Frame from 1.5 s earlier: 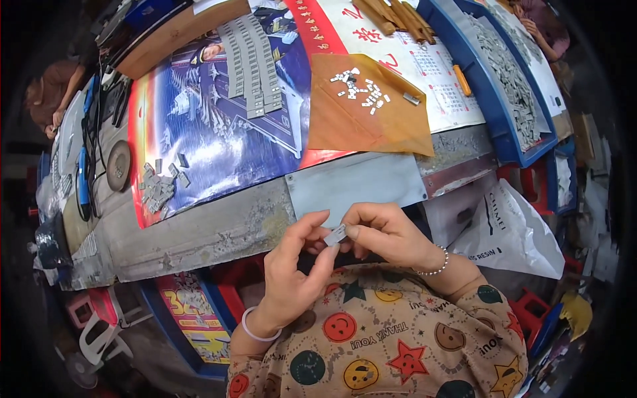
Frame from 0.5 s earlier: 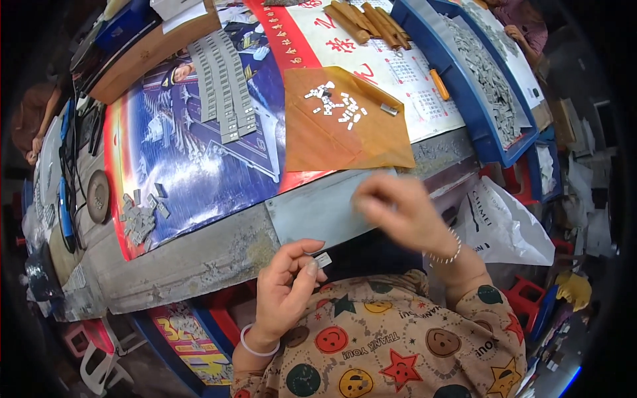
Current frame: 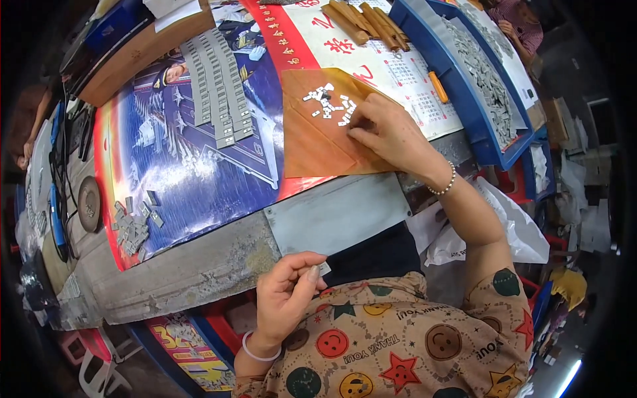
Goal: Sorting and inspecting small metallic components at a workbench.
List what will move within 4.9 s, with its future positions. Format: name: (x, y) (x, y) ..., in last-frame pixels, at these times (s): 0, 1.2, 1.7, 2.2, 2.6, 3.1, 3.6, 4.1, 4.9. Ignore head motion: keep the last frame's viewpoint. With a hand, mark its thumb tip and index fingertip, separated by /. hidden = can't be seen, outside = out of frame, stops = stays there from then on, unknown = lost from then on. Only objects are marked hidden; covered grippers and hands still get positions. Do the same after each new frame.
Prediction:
small grey rectangular metal plate: (321, 270) (327, 258) (325, 268) (316, 259) (312, 261) (308, 261) (312, 267) (318, 273) (319, 263)
tiny white metal insert: (347, 125) (325, 249) (323, 255) (322, 253) hidden hidden hidden hidden hidden
left hand: (313, 270)/(319, 257) (322, 258)/(324, 251) (317, 262)/(318, 260) (306, 263)/(307, 246) (305, 267)/(293, 243) (309, 268)/(288, 249) (306, 274)/(286, 250) (312, 279)/(294, 250) (314, 274)/(306, 258)
right hand: (357, 131)/(362, 126) (340, 251)/(335, 241) (333, 250)/(330, 246) (328, 251)/(332, 250) (323, 254)/(326, 253) (317, 259)/(322, 251) (315, 260)/(310, 252) (323, 269)/(312, 264) (334, 265)/(325, 251)

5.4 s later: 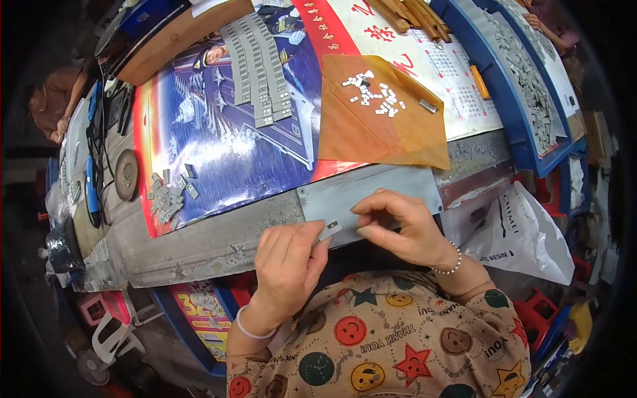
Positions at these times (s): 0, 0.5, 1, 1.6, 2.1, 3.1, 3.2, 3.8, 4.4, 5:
small grey rectangular metal plate: (329, 230) (273, 172) (245, 131) (245, 108) stops
small grey rectangular metal plate: hidden hidden hidden hidden hidden hidden hidden hidden (331, 262) (342, 255)
left hand: (322, 243)/(321, 225) (269, 183)/(266, 170) (242, 140)/(238, 132) (240, 116)/(234, 110) (227, 118)/(225, 114) (208, 197)/(200, 194) (208, 197)/(200, 195) (225, 219)/(216, 196) (323, 267)/(302, 216) (331, 257)/(316, 210)
right hand: (366, 230)/(360, 214) (392, 211)/(394, 199) (383, 215)/(387, 203) (382, 216)/(384, 206) (380, 214)/(381, 206) (383, 202)/(384, 198) (383, 201)/(383, 198) (386, 212)/(387, 209) (352, 250)/(344, 237) (353, 247)/(347, 239)

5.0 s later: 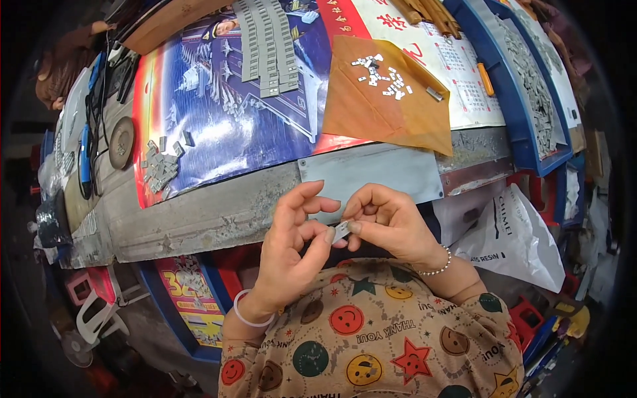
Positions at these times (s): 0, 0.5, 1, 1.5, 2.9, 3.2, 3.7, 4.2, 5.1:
small grey rectangular metal plate: (340, 232) (338, 219) (341, 212) (347, 207) (328, 203) (328, 204) (342, 211) (378, 226) (363, 220)
tiny white metal insert: hidden (392, 68) (392, 68) (392, 68) (411, 85) (406, 88) (400, 132) (383, 207) (368, 202)
left hand: (329, 233)/(316, 182) (333, 230)/(331, 205) (338, 226)/(328, 203) (343, 223)/(333, 198) (320, 201)/(320, 193) (319, 200)/(320, 193) (335, 207)/(337, 201) (367, 219)/(374, 212) (357, 212)/(357, 209)
right hand: (352, 224)/(346, 215) (355, 212)/(354, 203) (357, 207)/(359, 195) (365, 202)/(369, 192) (422, 95)/(419, 88) (416, 94)/(415, 89) (415, 130)/(413, 120) (398, 228)/(397, 216) (378, 207)/(373, 201)

